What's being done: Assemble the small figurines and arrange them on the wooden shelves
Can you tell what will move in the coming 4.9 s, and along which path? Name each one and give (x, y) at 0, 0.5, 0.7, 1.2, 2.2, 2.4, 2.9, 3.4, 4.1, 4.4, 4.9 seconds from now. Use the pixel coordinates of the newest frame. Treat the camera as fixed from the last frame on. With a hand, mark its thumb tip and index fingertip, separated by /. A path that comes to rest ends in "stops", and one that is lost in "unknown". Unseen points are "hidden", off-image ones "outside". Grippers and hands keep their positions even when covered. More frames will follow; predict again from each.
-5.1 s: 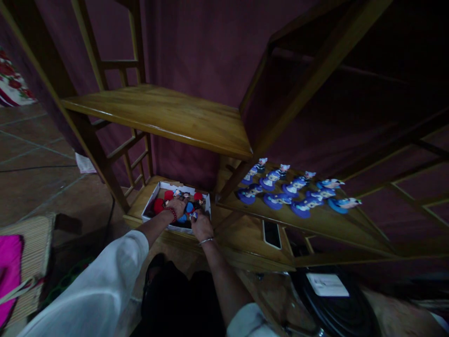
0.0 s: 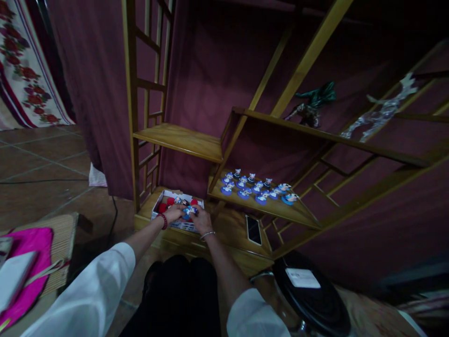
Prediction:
purple and white figurine: (192, 212) (198, 212) (201, 214) (212, 224) (225, 246) (222, 246) (220, 237) (227, 234) (220, 235) (218, 236) (215, 235)
round light blue base: (187, 216) (191, 218) (194, 220) (204, 235) (215, 258) (213, 256) (215, 246) (219, 242) (213, 241) (212, 242) (208, 243)
left hand: (185, 216)/(193, 211) (191, 221)/(197, 212) (194, 223)/(199, 215) (203, 238)/(209, 227) (211, 262)/(221, 250) (209, 260)/(217, 248) (211, 249)/(216, 244) (215, 243)/(219, 236) (210, 240)/(213, 239) (208, 239)/(213, 240) (205, 243)/(210, 240)
right hand: (192, 213)/(192, 207) (198, 216)/(196, 209) (202, 219)/(199, 210) (211, 231)/(208, 216) (226, 256)/(218, 235) (222, 254)/(214, 235) (222, 245)/(212, 233) (225, 241)/(217, 229) (220, 240)/(211, 231) (217, 242)/(209, 232) (216, 241)/(208, 231)

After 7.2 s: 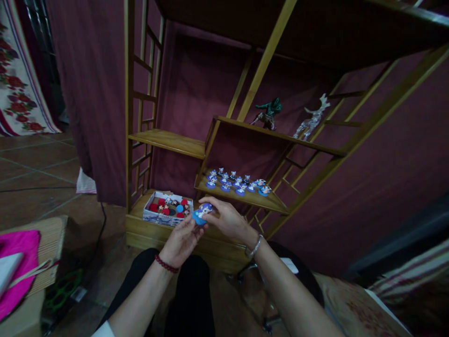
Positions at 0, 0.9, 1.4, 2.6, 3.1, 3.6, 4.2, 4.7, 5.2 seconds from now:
purple and white figurine: (204, 210) (208, 217) (205, 218) (196, 216) (204, 218) (207, 209) (208, 212) (208, 206) (208, 208)
round light blue base: (199, 218) (204, 226) (202, 228) (192, 226) (201, 228) (203, 218) (205, 221) (205, 216) (204, 217)
left hand: (197, 220)/(202, 214) (201, 225)/(204, 224) (198, 225)/(201, 226) (189, 224)/(191, 222) (196, 224)/(200, 224) (198, 218)/(202, 217) (201, 219)/(204, 219) (199, 214)/(204, 214) (199, 214)/(204, 214)
right hand: (205, 216)/(199, 204) (209, 220)/(202, 215) (205, 222)/(200, 216) (195, 219)/(193, 212) (204, 221)/(201, 215) (207, 214)/(201, 202) (209, 215)/(203, 207) (211, 213)/(204, 199) (210, 215)/(205, 198)

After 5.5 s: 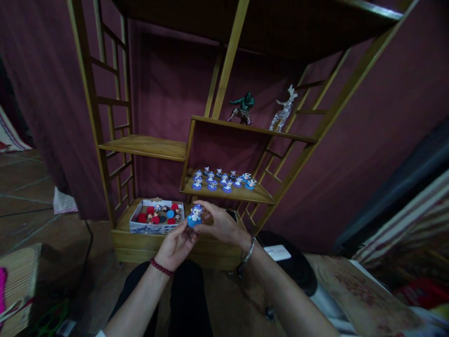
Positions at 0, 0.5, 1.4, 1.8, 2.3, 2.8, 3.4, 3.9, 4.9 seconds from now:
purple and white figurine: (196, 213) (204, 215) (199, 217) (200, 215) (212, 215) (225, 212) (230, 217) (238, 225) (249, 195)
round light blue base: (194, 222) (201, 225) (197, 228) (198, 223) (211, 222) (223, 220) (229, 225) (237, 233) (249, 200)
left hand: (188, 221)/(191, 218) (194, 223)/(199, 220) (193, 227)/(198, 220) (194, 224)/(198, 212) (207, 224)/(208, 215) (220, 221)/(220, 213) (227, 224)/(224, 219) (234, 235)/(231, 227) (243, 211)/(247, 201)
right hand: (195, 230)/(194, 203) (202, 220)/(199, 209) (199, 223)/(194, 209) (203, 225)/(200, 205) (211, 230)/(211, 211) (223, 226)/(224, 206) (228, 231)/(229, 212) (236, 241)/(236, 219) (247, 204)/(249, 190)

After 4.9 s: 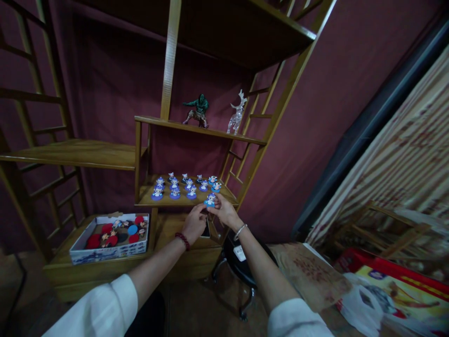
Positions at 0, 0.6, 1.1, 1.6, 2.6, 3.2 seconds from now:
right hand: (208, 209)/(211, 194) (206, 201)/(208, 188) (207, 199)/(208, 188) (213, 196)/(208, 187) (211, 194)/(207, 189) (212, 199)/(209, 189)

